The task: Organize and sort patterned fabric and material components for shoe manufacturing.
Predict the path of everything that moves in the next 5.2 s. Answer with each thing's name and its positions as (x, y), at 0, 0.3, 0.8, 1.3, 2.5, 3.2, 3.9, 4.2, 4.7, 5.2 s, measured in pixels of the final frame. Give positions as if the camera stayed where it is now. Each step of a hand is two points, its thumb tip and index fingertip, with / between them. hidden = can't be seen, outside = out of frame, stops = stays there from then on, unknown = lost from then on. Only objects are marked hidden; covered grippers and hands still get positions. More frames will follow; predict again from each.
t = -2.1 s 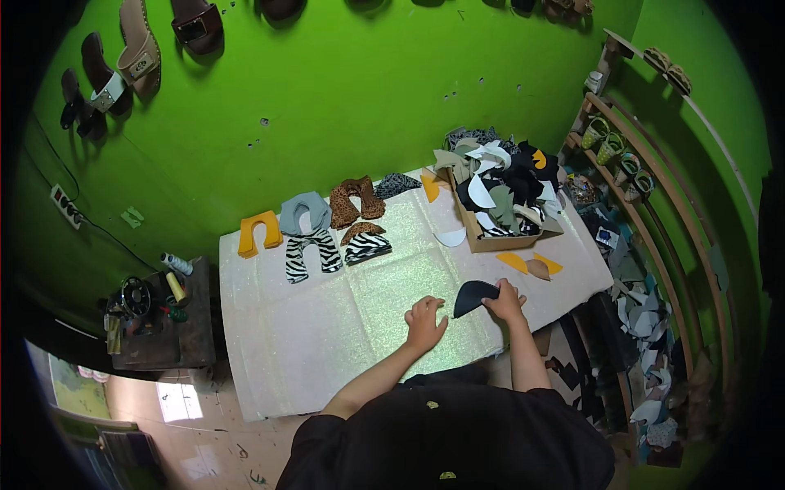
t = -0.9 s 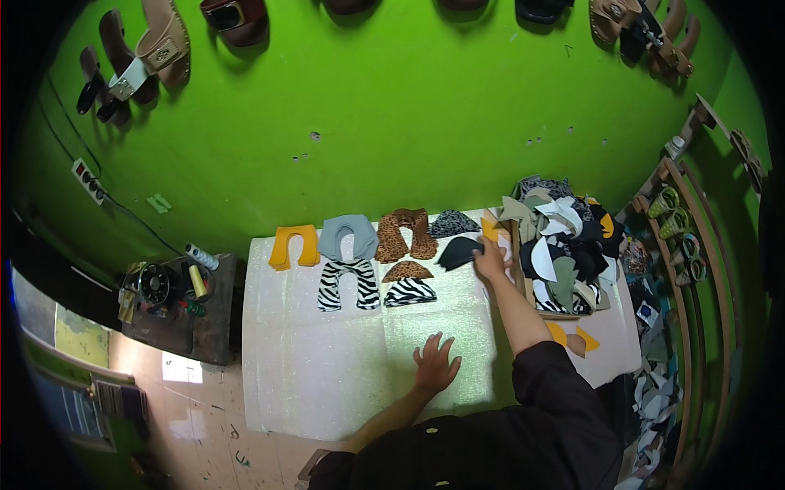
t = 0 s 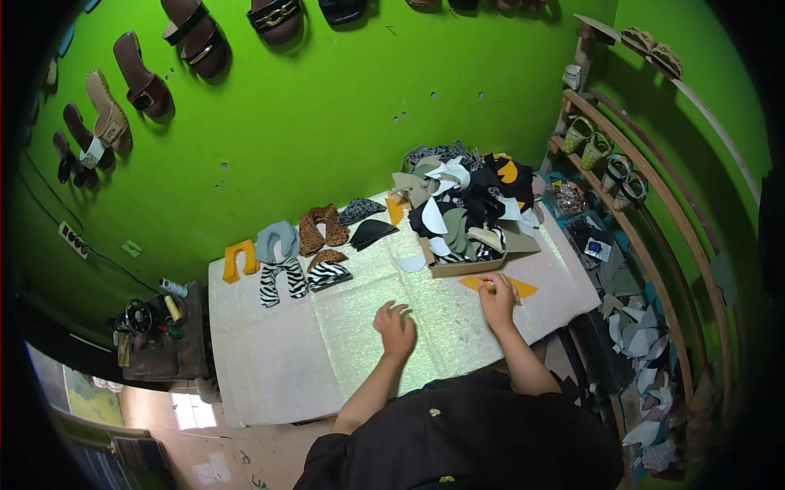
white half-moon piece: (486, 238) (486, 238) (486, 236) (489, 291) (486, 198) (493, 206) stops
green half-moon piece: (455, 224) (455, 224) (455, 224) (455, 224) (455, 224) (434, 267) (441, 328) stops
green half-moon piece: hidden hidden hidden hidden hidden hidden (459, 246) (459, 246) (465, 241) (441, 317)
left hand: (409, 320)/(405, 308) (439, 312)/(434, 299) (441, 295)/(436, 283) (461, 309)/(449, 286) (433, 305)/(433, 302) (427, 278)/(435, 277) (429, 334)/(419, 315) (444, 342)/(445, 323) (438, 325)/(430, 305) (434, 330)/(429, 325)
right hand: (480, 287)/(482, 280) (497, 280)/(499, 275) (499, 254)/(497, 242) (477, 292)/(476, 287) (482, 209)/(490, 188) (445, 285)/(444, 283) (451, 331)/(450, 318) (455, 279)/(455, 261) (469, 245)/(473, 241) (450, 315)/(450, 314)

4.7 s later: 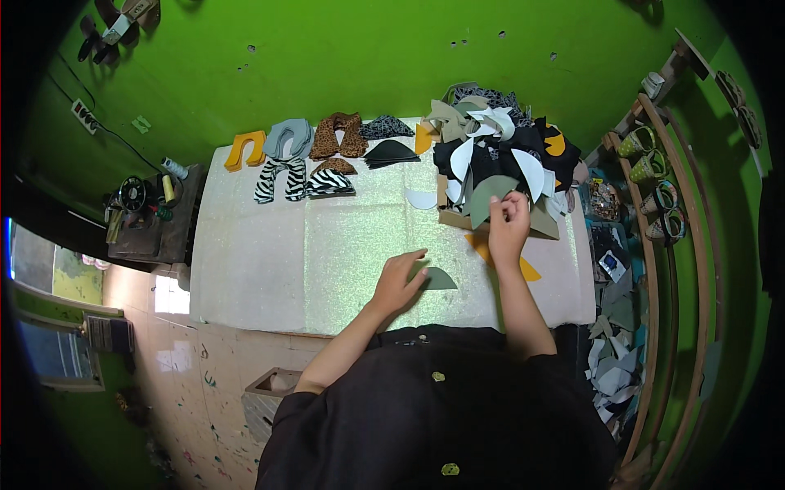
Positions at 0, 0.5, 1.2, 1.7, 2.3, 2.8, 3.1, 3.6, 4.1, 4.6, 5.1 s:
green half-moon piece: (488, 196) (434, 268) (432, 280) (434, 280) (437, 280) (434, 282) hidden hidden hidden hidden hidden
green half-moon piece: hidden (470, 193) (470, 193) (470, 193) (475, 178) (437, 234) (431, 277) (434, 280) (432, 276) stops
left hand: (428, 275)/(426, 251) (421, 279)/(418, 272) (418, 284)/(412, 267) (420, 285)/(425, 274) (422, 285)/(427, 279) (427, 235)/(425, 219) (425, 276)/(424, 268) (428, 290)/(421, 279) (423, 284)/(423, 271) (426, 282)/(430, 268) (421, 282)/(415, 262)
right hand: (490, 202)/(497, 200) (444, 269)/(444, 268) (450, 290)/(456, 293) (451, 269)/(460, 260) (493, 172)/(496, 171) (463, 227)/(463, 233) (448, 286)/(453, 285) (443, 293)/(447, 280) (443, 285)/(442, 275) (442, 285)/(435, 265) (439, 284)/(441, 268)

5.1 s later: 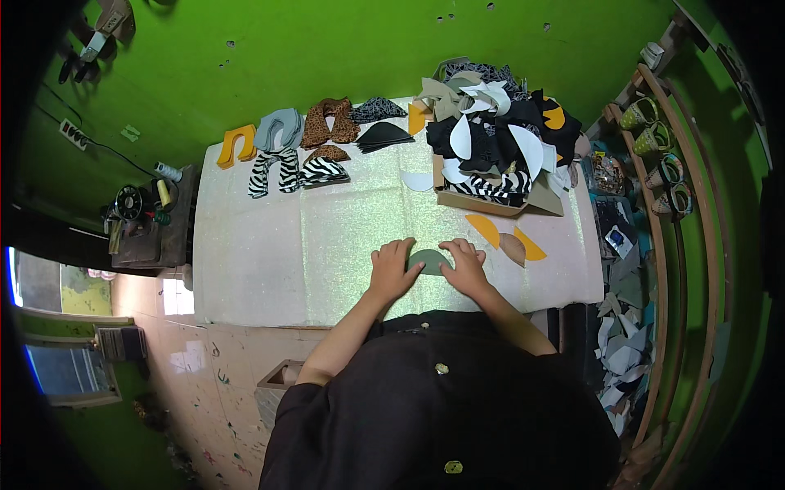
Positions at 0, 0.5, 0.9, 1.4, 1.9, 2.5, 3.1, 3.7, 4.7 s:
olive green curved strap piece: hidden hidden hidden hidden hidden (483, 181) (467, 182) (472, 199) (481, 193)
left hand: (422, 266)/(414, 246) (414, 275)/(406, 270) (409, 271)/(404, 271) (411, 268)/(418, 259) (415, 273)/(423, 266) (423, 240)/(426, 229) (436, 228)/(440, 219) (452, 210)/(449, 182) (478, 193)/(482, 185)
right hand: (441, 267)/(442, 251) (447, 278)/(457, 271) (451, 277)/(457, 278) (448, 272)/(448, 263) (490, 184)/(494, 177) (484, 198)/(483, 190) (485, 188)/(484, 182) (490, 116)/(483, 115) (473, 63)/(476, 56)

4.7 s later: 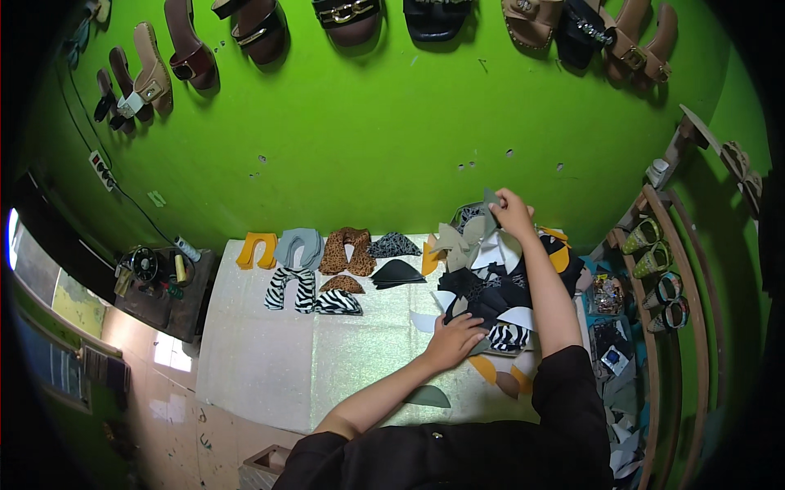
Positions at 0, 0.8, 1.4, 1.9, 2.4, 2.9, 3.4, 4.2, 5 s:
green half-moon piece: (491, 208) (442, 389) (425, 396) (426, 396) (428, 395) (430, 396) (433, 397) (425, 399) (425, 399)
pair of green half-moon pieces: hidden hidden hidden hidden hidden hidden hidden (478, 216) (430, 372)
left hand: (481, 340)/(486, 331) (425, 369)/(426, 356) (411, 392)/(407, 390) (413, 394)/(408, 385) (417, 403)/(431, 395) (429, 412)/(430, 393) (427, 402)/(429, 394) (417, 392)/(407, 373) (411, 372)/(421, 365)
right hand: (490, 208)/(493, 198) (435, 374)/(443, 352) (439, 399)/(448, 399) (441, 399)/(451, 403) (442, 401)/(437, 393) (433, 415)/(437, 393) (459, 346)/(454, 340) (493, 227)/(491, 222) (432, 377)/(438, 370)

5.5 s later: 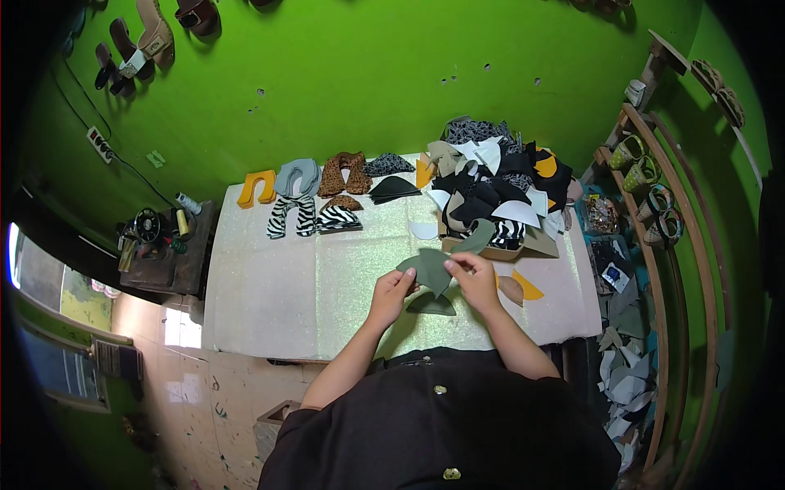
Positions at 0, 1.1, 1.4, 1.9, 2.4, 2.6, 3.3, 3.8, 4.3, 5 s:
pair of green half-moon pieces: (428, 269) (421, 281) (424, 285) (417, 277) (432, 300) (432, 303) (431, 302) (434, 304) (418, 281) (430, 283)
left hand: (411, 271)/(417, 283) (386, 263)/(427, 264) (398, 266)/(428, 266) (392, 269)/(403, 258) (416, 307)/(412, 297) (415, 309)/(411, 298) (421, 313)/(428, 300) (426, 312)/(422, 301) (412, 290)/(406, 284) (430, 308)/(429, 283)
right hand: (446, 266)/(446, 262) (430, 280)/(434, 275) (430, 281)/(434, 276) (420, 309)/(435, 272) (445, 310)/(456, 315) (445, 316)/(456, 320) (446, 320)/(438, 304) (440, 317)/(443, 299) (429, 296)/(432, 283) (479, 168)/(484, 155)

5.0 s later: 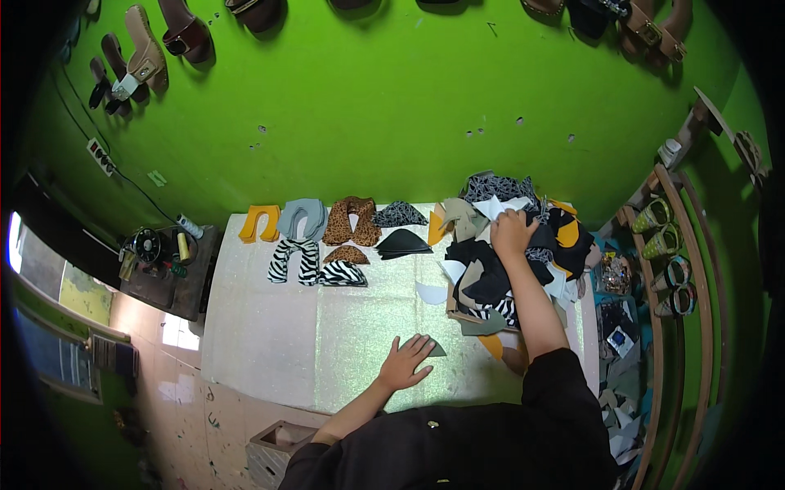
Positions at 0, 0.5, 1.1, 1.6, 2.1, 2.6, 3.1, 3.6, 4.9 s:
bunch of grey-green fabric pieces: hidden hidden (466, 229) (479, 223) (478, 224) (474, 224) (481, 230) (495, 226) (400, 370)
left hand: (430, 369)/(431, 344) (428, 367)/(423, 339) (425, 366)/(419, 338) (422, 362)/(414, 335) (473, 252)/(473, 238) (474, 220)/(475, 218) (489, 213)/(486, 208) (497, 220)/(486, 207) (393, 360)/(406, 351)
right hand: (496, 227)/(502, 212) (492, 226)/(488, 207) (491, 248)/(487, 236) (493, 240)/(489, 235) (499, 280)/(495, 267) (493, 282)/(492, 269) (489, 284)/(490, 269) (490, 282)/(491, 269) (407, 389)/(400, 368)

